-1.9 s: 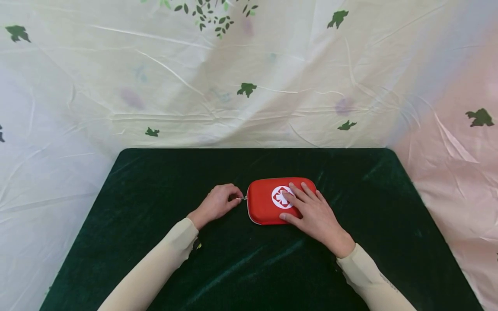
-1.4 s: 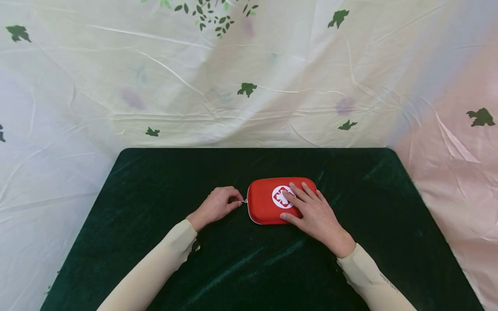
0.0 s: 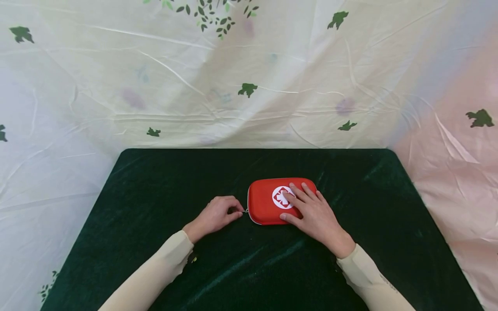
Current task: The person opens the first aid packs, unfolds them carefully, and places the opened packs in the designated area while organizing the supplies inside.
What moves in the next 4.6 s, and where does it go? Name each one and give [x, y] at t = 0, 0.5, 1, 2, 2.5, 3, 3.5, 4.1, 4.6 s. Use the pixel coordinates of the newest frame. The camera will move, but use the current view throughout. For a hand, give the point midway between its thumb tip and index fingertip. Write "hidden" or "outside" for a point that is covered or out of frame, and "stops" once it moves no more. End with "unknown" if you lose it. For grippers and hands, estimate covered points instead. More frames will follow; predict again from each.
left hand: [244, 213] [244, 217] [245, 221] [253, 232] [257, 232] [250, 219] [259, 187] [257, 186] [246, 194]

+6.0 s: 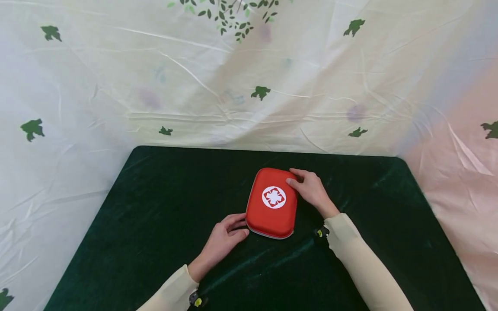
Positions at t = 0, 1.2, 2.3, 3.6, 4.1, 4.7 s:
red zippered first aid case: [272, 203] [274, 201] [280, 206] [289, 202] [293, 204] [298, 203]
left hand: [249, 222] [254, 211] [257, 210] [283, 198] [281, 198] [271, 199]
right hand: [290, 174] [285, 175] [289, 198] [297, 203] [309, 204] [329, 204]

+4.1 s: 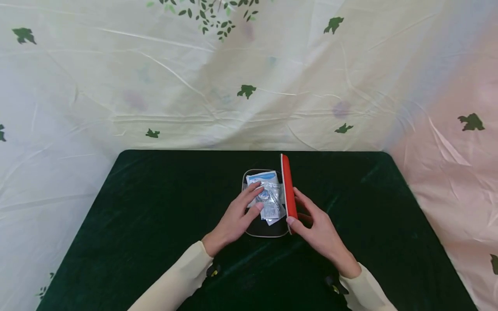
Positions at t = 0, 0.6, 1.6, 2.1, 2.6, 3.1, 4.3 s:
red zippered first aid case: [275, 200] [282, 200] [289, 203] stops
right hand: [292, 201] [312, 201] [333, 201] [332, 203] [330, 199] [307, 199] [276, 207]

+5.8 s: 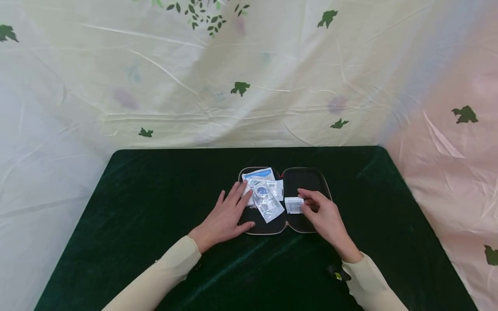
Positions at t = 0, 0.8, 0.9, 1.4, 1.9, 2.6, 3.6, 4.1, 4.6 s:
small square wipe sachet: [294, 205] [319, 206] [322, 206] [324, 213] [321, 216] [320, 219] [311, 220] [307, 221] [303, 224]
right hand: [301, 198] [326, 200] [329, 200] [332, 204] [327, 206] [324, 207] [317, 209] stops

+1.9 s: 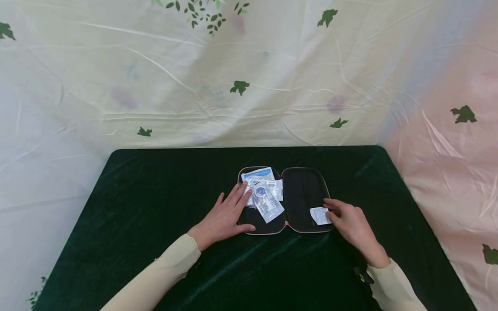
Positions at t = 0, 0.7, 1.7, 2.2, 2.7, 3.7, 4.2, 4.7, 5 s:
small square wipe sachet: [321, 216] [320, 219] [311, 220] [307, 221] [303, 223] stops
right hand: [326, 206] [324, 206] [316, 208] [314, 209] [313, 210] [302, 202] [283, 201] [278, 203] [276, 203]

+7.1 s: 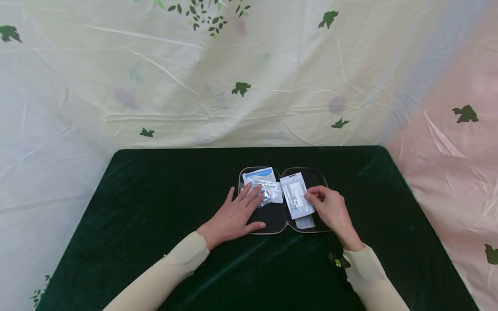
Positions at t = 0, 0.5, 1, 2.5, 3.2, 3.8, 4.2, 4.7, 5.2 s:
long white and clear sealed packet: [297, 195] [311, 192] [321, 189] [314, 190] [308, 191] [304, 191] [302, 191] stops
left hand: [266, 209] [282, 217] unknown
right hand: [308, 193] [322, 191] [333, 189] [324, 188] [318, 188] [315, 189] stops

